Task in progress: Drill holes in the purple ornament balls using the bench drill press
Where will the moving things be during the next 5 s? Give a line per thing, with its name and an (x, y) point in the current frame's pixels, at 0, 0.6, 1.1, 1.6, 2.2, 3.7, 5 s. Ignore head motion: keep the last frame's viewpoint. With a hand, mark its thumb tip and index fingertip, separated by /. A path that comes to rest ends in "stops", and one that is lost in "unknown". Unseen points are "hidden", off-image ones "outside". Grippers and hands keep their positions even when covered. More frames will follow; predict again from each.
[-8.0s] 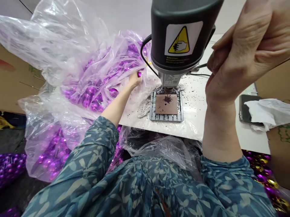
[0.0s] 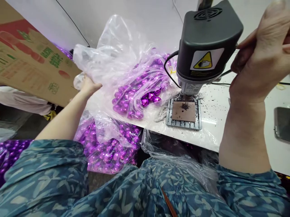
purple ornament ball: (156, 100) (156, 100) (159, 99) (171, 106) (181, 107) (185, 109) (180, 148)
drill press feed lever: (227, 72) (227, 73) (227, 74) (227, 75) (225, 76) (219, 86) (221, 83)
clear plastic bag of purple balls: (125, 75) (130, 78) stops
left hand: (106, 80)/(95, 72) (164, 116)/(163, 115) (162, 100)/(162, 95) (169, 101)/(168, 101) (180, 108)/(176, 101) (187, 114)/(182, 105) (183, 160)/(183, 146)
right hand: outside/(239, 45) outside/(246, 48) (280, 6)/(244, 48) (278, 13)/(245, 46) (270, 17)/(239, 50) (253, 77)/(235, 63) (264, 47)/(234, 69)

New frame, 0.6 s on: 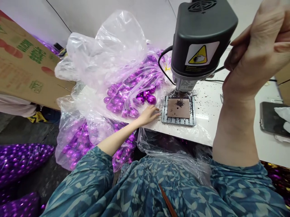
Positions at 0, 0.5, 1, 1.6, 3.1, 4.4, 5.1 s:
purple ornament ball: (152, 99) (154, 97) (166, 103) (176, 104) (180, 106) (176, 145) hidden
purple ornament ball: hidden hidden (148, 95) (148, 95) (148, 95) (148, 95) (154, 92)
drill press feed lever: (220, 69) (220, 70) (220, 72) (218, 72) (213, 82) (214, 79) (214, 80)
left hand: (159, 113)/(158, 113) (157, 98)/(156, 92) (163, 98)/(163, 99) (175, 105)/(171, 98) (181, 111)/(177, 102) (179, 156)/(178, 142) (156, 93)/(154, 89)
right hand: outside/(239, 44) outside/(236, 44) (273, 5)/(238, 42) (262, 11)/(232, 45) (245, 74)/(228, 59) (257, 42)/(227, 66) (260, 47)/(222, 63)

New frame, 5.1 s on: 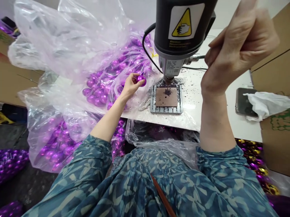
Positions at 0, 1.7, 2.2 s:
purple ornament ball: (141, 80) (168, 94) (168, 93)
left hand: (144, 81)/(142, 77) (169, 99)/(165, 90) (169, 99)/(165, 90)

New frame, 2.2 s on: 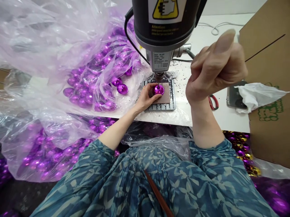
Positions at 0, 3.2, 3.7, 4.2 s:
purple ornament ball: (122, 89) (158, 87) (159, 91) (159, 90)
left hand: (161, 95)/(157, 85) (157, 87)/(153, 81) (161, 96)/(156, 86) (161, 96)/(156, 86)

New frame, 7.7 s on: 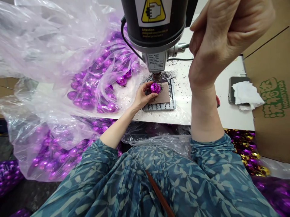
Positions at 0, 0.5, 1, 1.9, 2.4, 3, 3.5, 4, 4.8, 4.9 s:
purple ornament ball: (155, 89) (158, 90) (158, 91) (154, 93) (153, 127) hidden hidden hidden hidden hidden
purple ornament ball: (121, 81) (121, 81) (121, 81) (121, 81) (121, 81) (127, 77) (144, 85) (141, 89) (155, 89) (157, 89)
drill press feed lever: (187, 46) (188, 46) (184, 53) (186, 46) (185, 43) (186, 43) (186, 44) (185, 45) (188, 46) (188, 45)
left hand: (159, 94)/(154, 82) (161, 97)/(157, 84) (161, 97)/(157, 85) (159, 99)/(152, 89) (147, 112)/(146, 109) (131, 79)/(126, 72) (138, 78)/(144, 81) (137, 81)/(145, 87) (158, 94)/(152, 84) (159, 96)/(154, 85)

